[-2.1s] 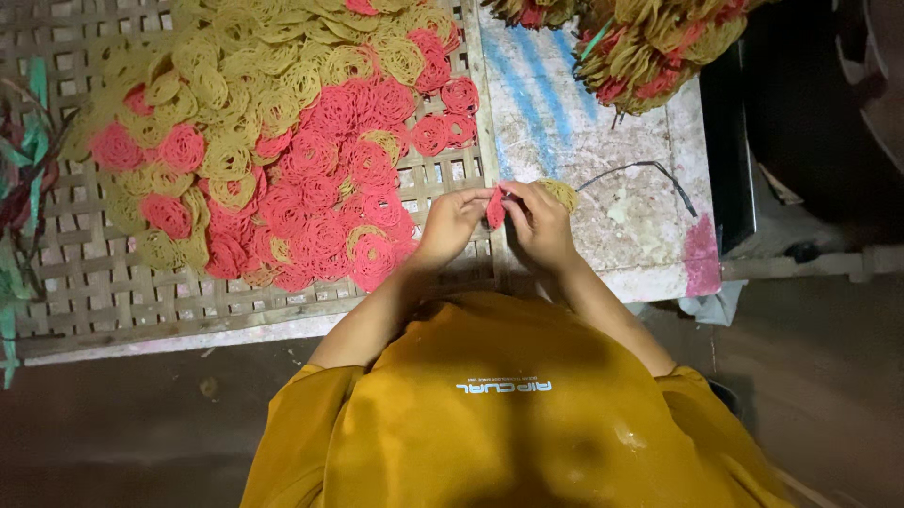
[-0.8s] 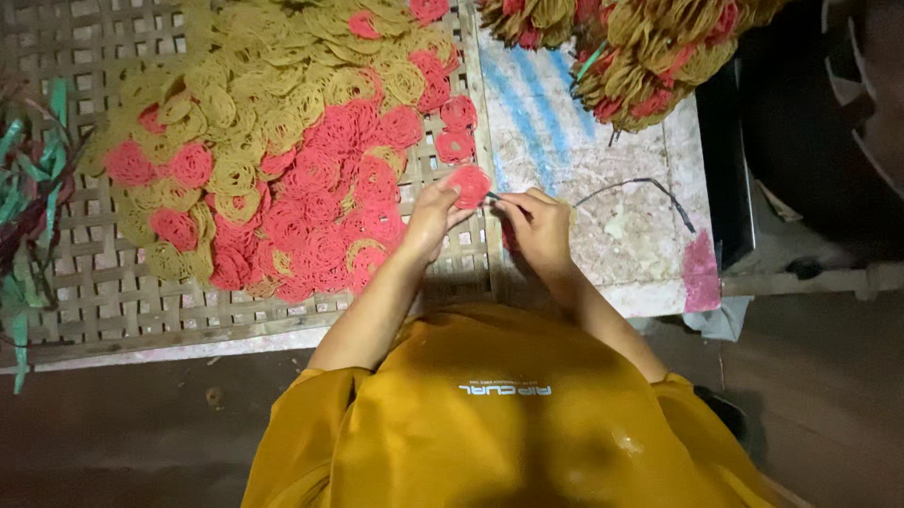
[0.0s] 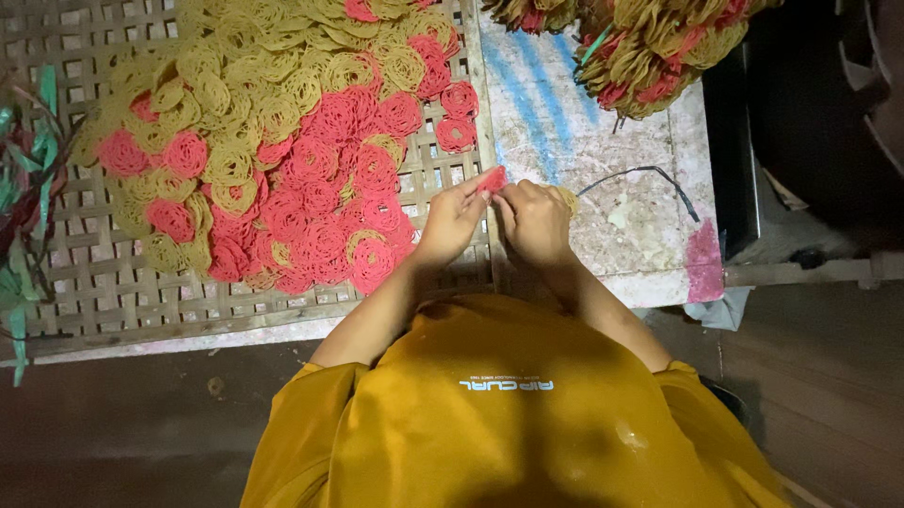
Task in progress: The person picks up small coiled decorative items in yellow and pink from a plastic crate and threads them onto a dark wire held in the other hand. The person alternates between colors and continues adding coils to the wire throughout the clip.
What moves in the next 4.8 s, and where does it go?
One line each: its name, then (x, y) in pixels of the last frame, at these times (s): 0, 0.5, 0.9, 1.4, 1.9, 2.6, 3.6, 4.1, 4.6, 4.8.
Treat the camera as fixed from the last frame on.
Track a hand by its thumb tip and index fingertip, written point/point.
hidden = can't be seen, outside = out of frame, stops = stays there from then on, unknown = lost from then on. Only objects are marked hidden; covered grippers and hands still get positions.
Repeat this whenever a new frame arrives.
pink coil: (492, 181) (522, 184) (531, 209) (515, 195) (512, 195) (507, 207) hidden hidden hidden hidden
yellow coil: hidden hidden hidden hidden hidden hidden (475, 198) (498, 209) hidden hidden
left hand: (482, 196)/(493, 173) (511, 200)/(520, 193) (518, 198)/(531, 191) (181, 56)/(107, 39) (350, 98)/(303, 46) (363, 157)/(362, 136) (468, 210)/(469, 176) (488, 210)/(506, 195) (527, 209)/(541, 200) (524, 209)/(536, 196)
right hand: (497, 199)/(501, 197) (532, 202)/(535, 184) (540, 202)/(536, 189) (542, 182)/(542, 182) (525, 167)/(525, 166) (508, 193)/(504, 190) (488, 209)/(492, 209) (509, 210)/(512, 210) (535, 211)/(542, 181) (526, 208)/(527, 194)

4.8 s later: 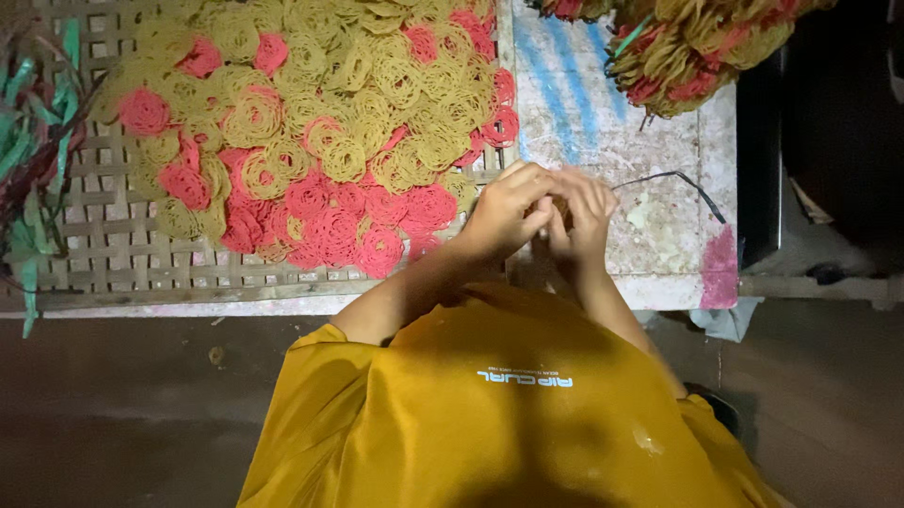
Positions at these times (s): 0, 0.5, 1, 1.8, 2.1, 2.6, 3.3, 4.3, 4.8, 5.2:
dark wire with threaded coils: (621, 185) (608, 191) (606, 192) (622, 182) (606, 188) (605, 190) (616, 184) (605, 190) stops
yellow coil: hidden (445, 140) (492, 181) (538, 203) (525, 207) hidden hidden hidden hidden hidden
yellow coil: hidden hidden hidden hidden hidden (462, 173) (528, 204) hidden hidden hidden
yellow coil: hidden hidden hidden hidden hidden hidden hidden (468, 155) (495, 171) (521, 202)
left hand: (549, 205)/(563, 193) (440, 154)/(446, 141) (479, 182)/(493, 163) (524, 189)/(531, 180) (489, 175)/(480, 137) (448, 171)/(455, 155) (518, 192)/(528, 180) (449, 148)/(461, 134) (477, 175)/(490, 157) (508, 192)/(519, 182)
right hand: (549, 204)/(551, 190) (527, 192)/(523, 182) (512, 192)/(517, 191) (559, 190)/(566, 172) (543, 190)/(530, 192) (515, 192)/(515, 192) (556, 194)/(557, 174) (513, 184)/(517, 186) (510, 185)/(516, 190) (528, 191)/(530, 190)

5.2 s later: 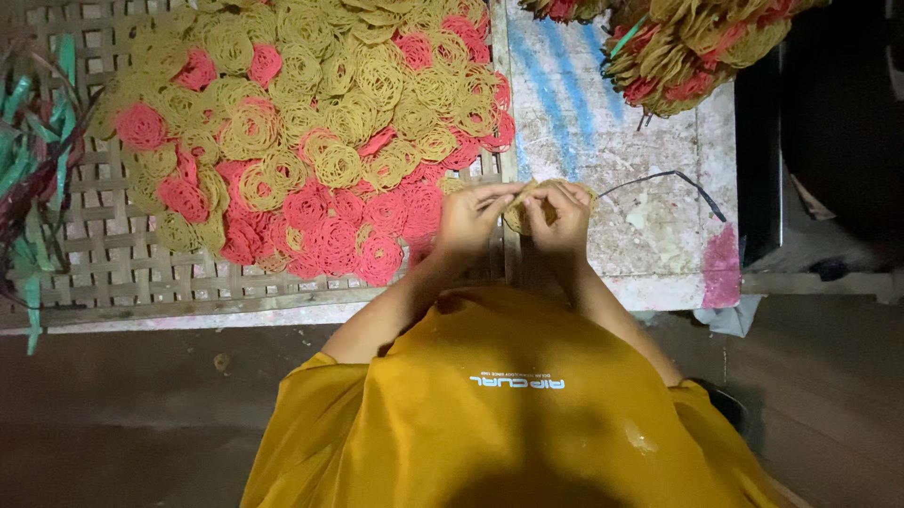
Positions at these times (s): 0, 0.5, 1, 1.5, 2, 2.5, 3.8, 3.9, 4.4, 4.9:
yellow coil: hidden hidden (451, 132) (499, 174) (512, 175) (522, 191) hidden hidden hidden hidden
yellow coil: hidden hidden hidden hidden hidden hidden (477, 140) (484, 157) (498, 172) (503, 180)
left hand: (509, 197)/(519, 186) (504, 177)/(508, 153) (443, 139)/(452, 122) (491, 179)/(501, 158) (502, 188)/(511, 163) (506, 191)/(518, 177) (455, 139)/(463, 132) (465, 159)/(472, 150) (481, 184)/(486, 169) (487, 193)/(485, 181)
right hand: (528, 196)/(530, 194) (538, 197)/(532, 192) (529, 189)/(526, 185) (519, 184)/(522, 186) (519, 182)/(522, 186) (529, 187)/(530, 182) (518, 187)/(518, 189) (513, 183)/(515, 186) stops

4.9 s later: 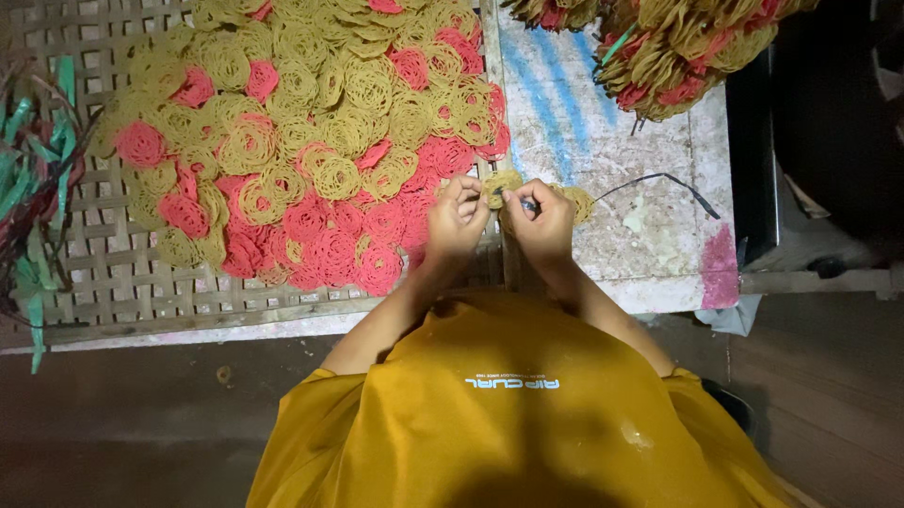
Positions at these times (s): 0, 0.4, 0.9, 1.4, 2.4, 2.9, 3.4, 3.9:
yellow coil: (500, 186) (498, 187) (508, 194) (491, 187) (509, 203) (497, 193) (500, 202) (501, 204)
left hand: (485, 199)/(483, 188) (484, 202)/(478, 192) (498, 214)/(491, 203) (486, 199)/(486, 181) (497, 206)/(505, 197) (491, 205)/(493, 182) (493, 210)/(498, 185) (494, 213)/(500, 188)
right hand: (507, 193)/(516, 202) (510, 194)/(513, 204) (510, 200)/(506, 203) (509, 203)/(509, 208) (513, 205)/(511, 207) (519, 204)/(518, 199) (511, 210)/(515, 207) (509, 213)/(512, 210)

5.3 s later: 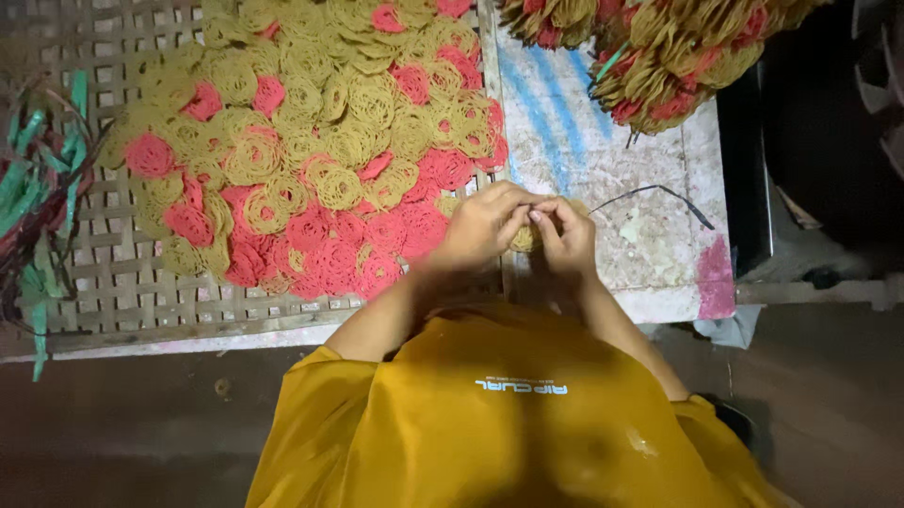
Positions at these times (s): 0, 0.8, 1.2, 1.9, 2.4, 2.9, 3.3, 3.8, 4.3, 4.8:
yellow coil: hidden (485, 176) (511, 186) (512, 221) (507, 224) hidden hidden hidden hidden hidden
yellow coil: hidden hidden hidden hidden (480, 148) (501, 178) (515, 213) (508, 216) (503, 219) (502, 220)
left hand: (517, 207)/(529, 194) (470, 174)/(479, 163) (494, 197)/(502, 180) (477, 136)/(495, 108) (475, 153)/(475, 131) (490, 196)/(501, 171) (493, 209)/(513, 185) (431, 232)/(428, 189) (430, 216)/(419, 178) (415, 196)/(414, 172)
right hand: (537, 213)/(531, 210) (509, 196)/(510, 200) (510, 197)/(512, 200) (527, 205)/(524, 201) (511, 192)/(509, 194) (512, 193)/(513, 199) (540, 200)/(542, 186) (524, 203)/(520, 200) (511, 207)/(509, 205) (513, 209)/(510, 207)

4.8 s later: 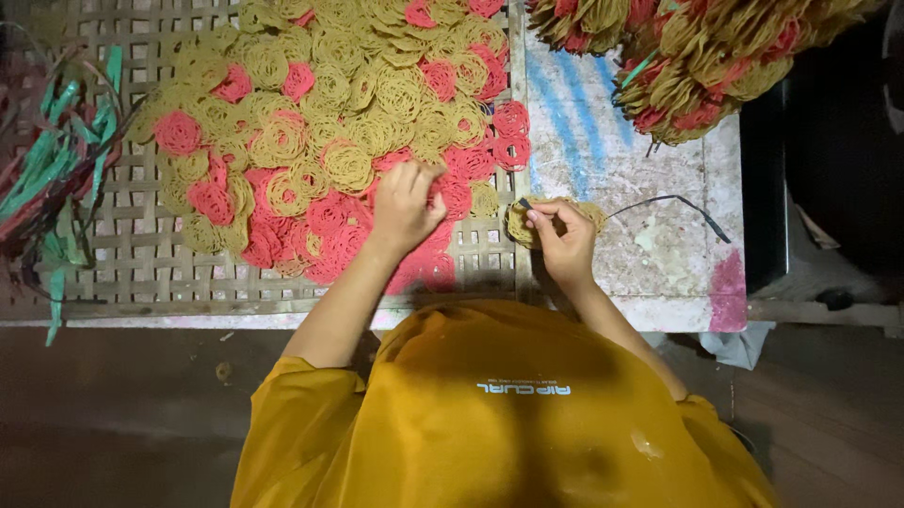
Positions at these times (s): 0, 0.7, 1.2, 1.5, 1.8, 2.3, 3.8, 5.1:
pink coil: hidden hidden (426, 146) (469, 172) (463, 172) (476, 176) (501, 203) (479, 193)
left hand: (436, 193)/(437, 169) (438, 165)/(441, 150) (429, 150)/(431, 132) (453, 162)/(451, 140) (451, 162)/(448, 145) (469, 182)/(466, 157) (490, 214)/(499, 197) (456, 189)/(473, 182)
right hand: (533, 212)/(530, 211) (531, 211)/(527, 208) (526, 207)/(525, 206) (501, 220)/(504, 220) (494, 219)/(494, 212) (508, 204)/(510, 205) (508, 212)/(512, 215) (506, 213)/(509, 215)

